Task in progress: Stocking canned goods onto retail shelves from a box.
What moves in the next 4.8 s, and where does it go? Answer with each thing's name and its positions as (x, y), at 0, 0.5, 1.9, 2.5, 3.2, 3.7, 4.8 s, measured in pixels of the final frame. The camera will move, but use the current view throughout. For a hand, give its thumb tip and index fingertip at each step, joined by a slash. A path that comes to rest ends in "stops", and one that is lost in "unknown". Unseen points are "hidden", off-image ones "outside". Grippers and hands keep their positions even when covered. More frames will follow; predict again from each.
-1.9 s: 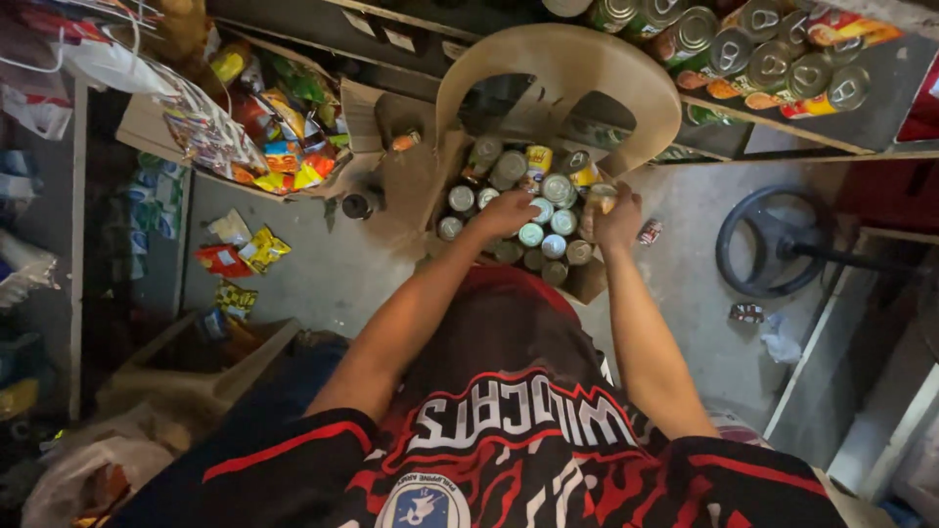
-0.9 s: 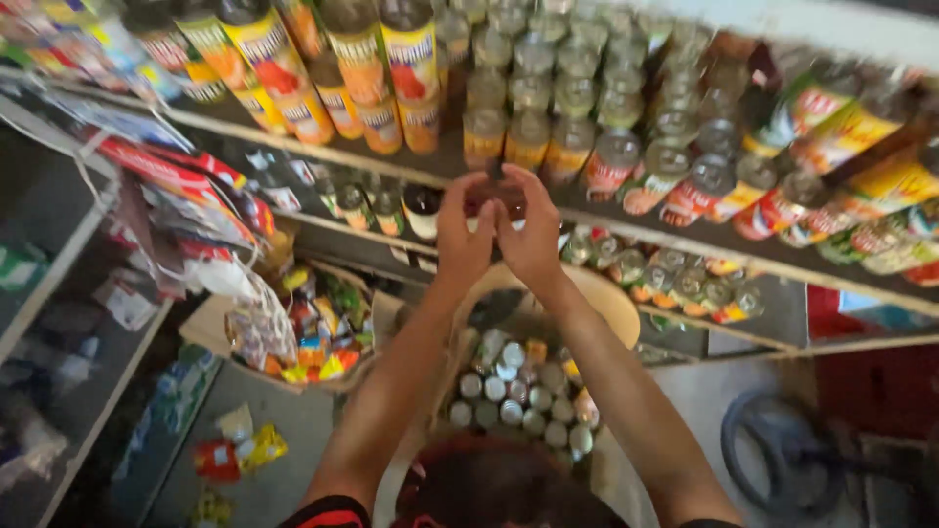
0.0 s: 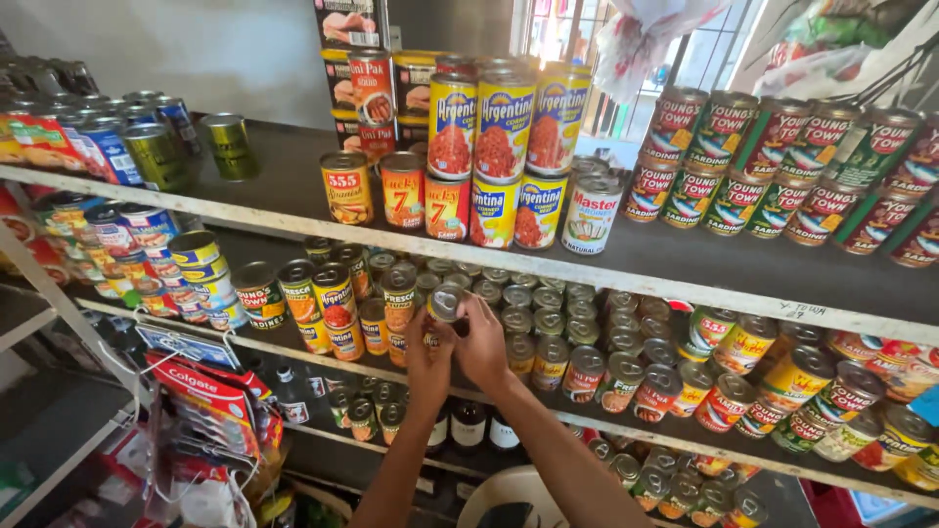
small yellow Argentina can: (443, 312) (458, 315) outside outside outside outside outside
green and orange Fresca can: (399, 298) (399, 298) (399, 298) (399, 298) (399, 298) (399, 298) (444, 304)
left hand: (451, 335)/(426, 308) (454, 343)/(430, 302) outside outside outside (461, 339)/(423, 313) (453, 330)/(421, 294)
right hand: (437, 322)/(458, 314) (450, 338)/(480, 333) outside outside outside (463, 357)/(476, 314) (452, 331)/(463, 299)

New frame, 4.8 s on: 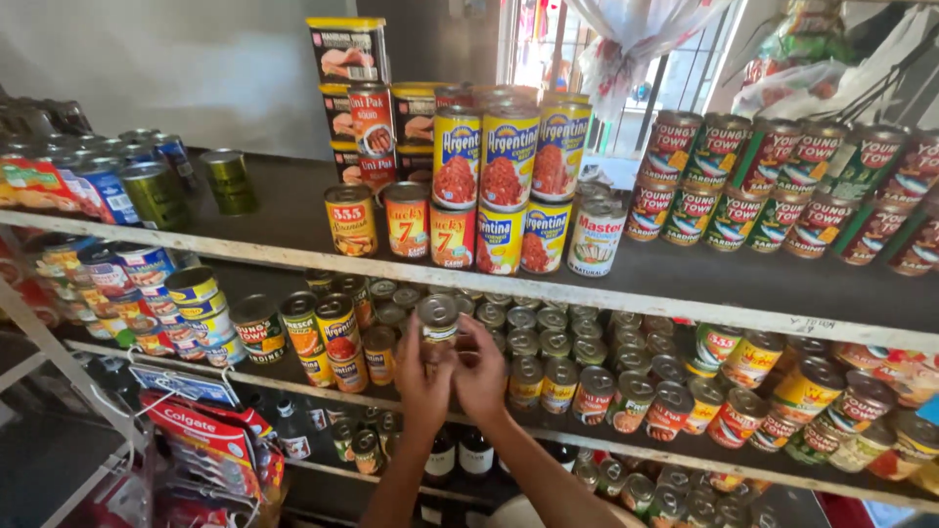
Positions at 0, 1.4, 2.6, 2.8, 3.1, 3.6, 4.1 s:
green and orange Fresca can: (437, 326) outside outside stops
yellow Argentina corned beef can: (456, 158) (456, 158) (456, 158) (456, 158) (456, 158) (459, 155) (423, 150)
left hand: (448, 352)/(414, 316) outside (502, 445)/(493, 409) (498, 377)/(489, 339) (497, 249)/(460, 203) (470, 174)/(433, 103) (451, 172)/(391, 107)
right hand: (447, 354)/(457, 320) outside (492, 459)/(497, 409) (486, 388)/(497, 339) (512, 264)/(545, 214) (487, 190)/(502, 108) (481, 172)/(484, 107)

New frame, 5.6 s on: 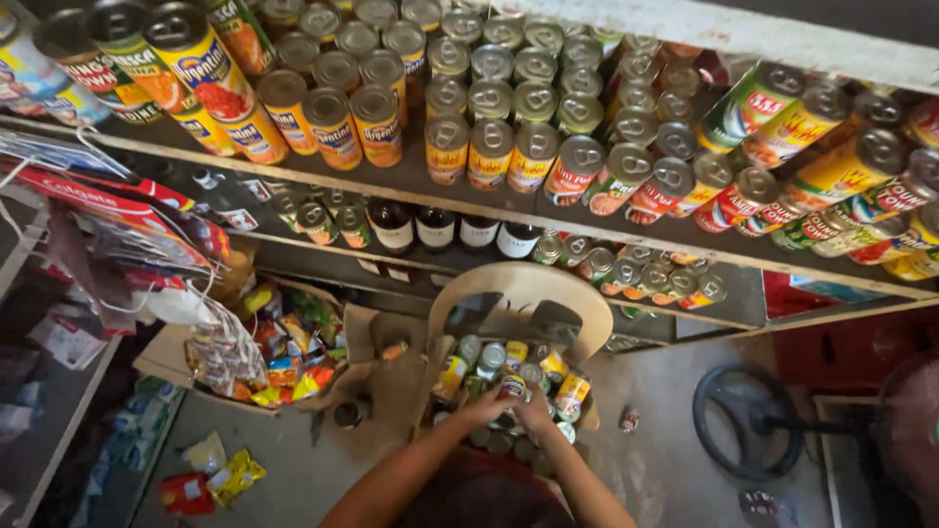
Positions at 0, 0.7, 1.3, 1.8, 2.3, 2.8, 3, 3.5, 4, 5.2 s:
yellow Argentina corned beef can: (512, 389) (480, 392) hidden hidden hidden hidden hidden hidden (506, 389) (506, 389)
yellow Argentina corned beef can: outside outside outside outside outside outside (584, 140) (537, 328) (534, 378) (516, 400)
left hand: (527, 393)/(527, 379) (500, 376)/(500, 373) (486, 29)/outside unknown
right hand: (505, 399)/(525, 381) (480, 384)/(493, 357) (438, 7)/outside outside outside outside (540, 173)/(644, 107) (531, 337)/(563, 307) (519, 389)/(552, 361) (525, 271)/(545, 223)

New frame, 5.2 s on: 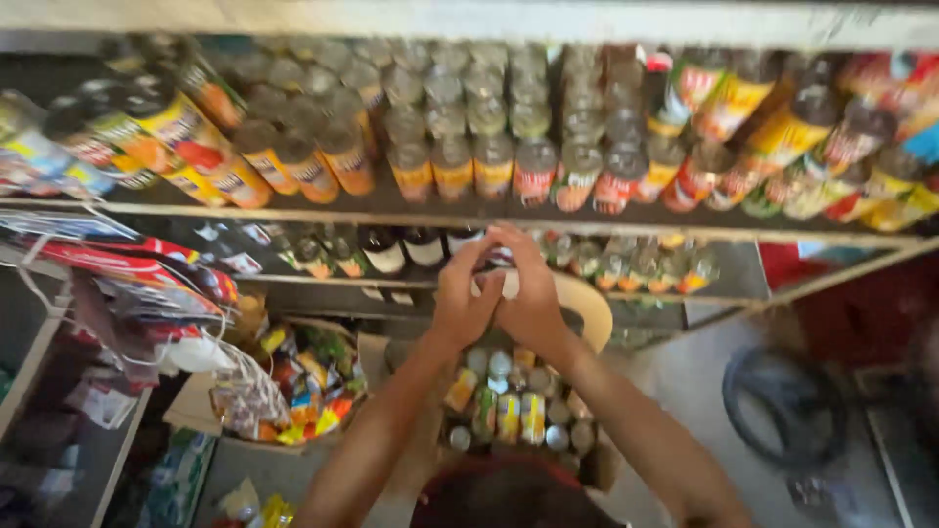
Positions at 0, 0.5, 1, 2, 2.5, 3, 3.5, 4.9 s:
yellow Argentina corned beef can: outside outside outside (539, 147) (545, 372) (556, 421) (554, 412) hidden
left hand: (500, 272)/(496, 242) outside outside (521, 224)/(495, 136) (543, 401)/(540, 372) (560, 449)/(557, 438) (535, 430)/(529, 424) outside
right hand: (488, 279)/(495, 232) outside outside (526, 206)/(584, 129) (534, 396)/(567, 342) (547, 439)/(567, 401) (544, 417)/(568, 394) outside

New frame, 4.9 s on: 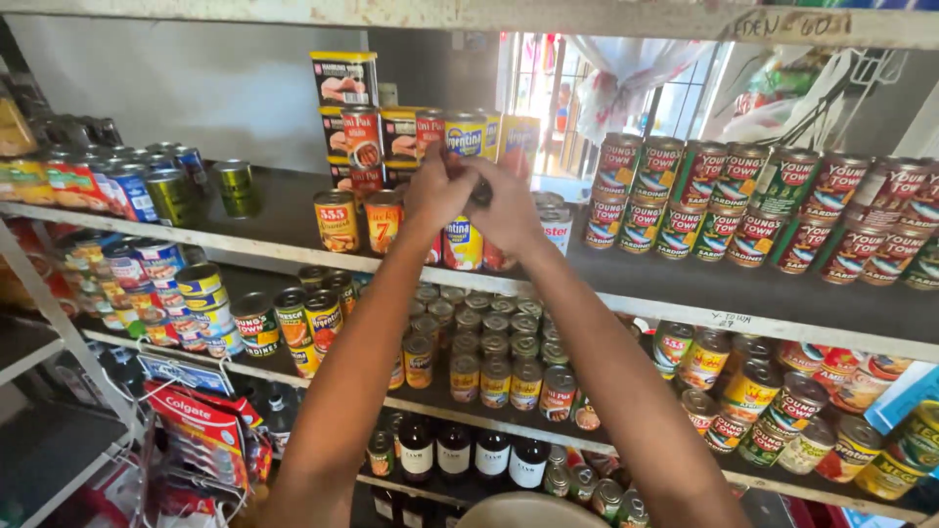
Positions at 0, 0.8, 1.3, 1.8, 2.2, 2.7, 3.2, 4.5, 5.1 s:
yellow Argentina corned beef can: (465, 147) (536, 189) (605, 449) outside outside outside outside stops
yellow Argentina corned beef can: (518, 148) hidden hidden hidden hidden hidden hidden (547, 143) (558, 190)
left hand: (472, 166)/(445, 138) (521, 217)/(501, 158) (595, 479)/(580, 427) outside outside outside (553, 400)/(550, 369) (533, 169)/(539, 118) (561, 221)/(533, 161)
right hand: (463, 197)/(460, 157) (515, 232)/(542, 181) (572, 469)/(630, 428) outside outside outside (544, 413)/(558, 380) (531, 176)/(559, 122) (548, 229)/(599, 172)

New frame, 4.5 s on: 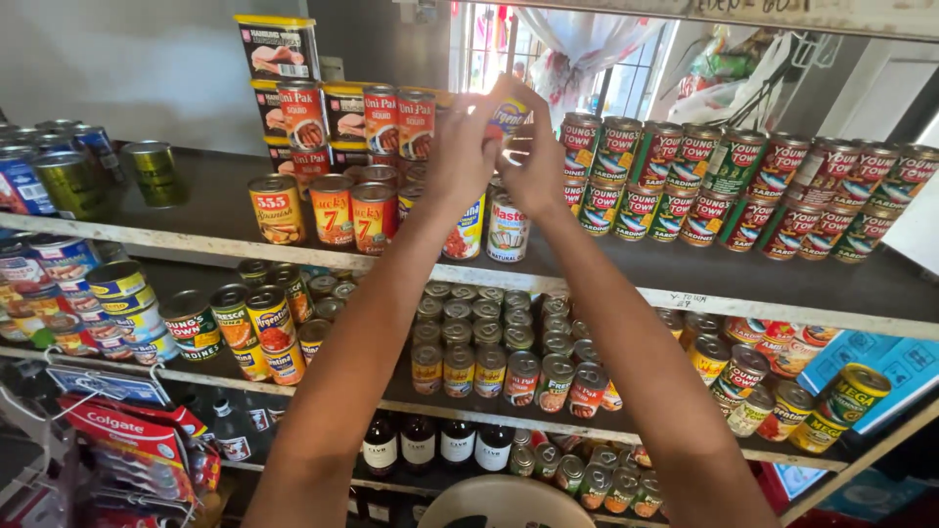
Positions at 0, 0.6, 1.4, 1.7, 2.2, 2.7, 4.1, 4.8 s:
yellow Argentina corned beef can: (506, 114) (523, 169) outside outside outside outside hidden hidden
left hand: (492, 143)/(499, 83) (528, 203)/(497, 132) outside outside outside outside (440, 225)/(439, 199) (449, 241)/(440, 197)
right hand: (490, 152)/(520, 90) (513, 212)/(572, 146) outside outside outside outside (451, 228)/(462, 199) (455, 251)/(481, 242)

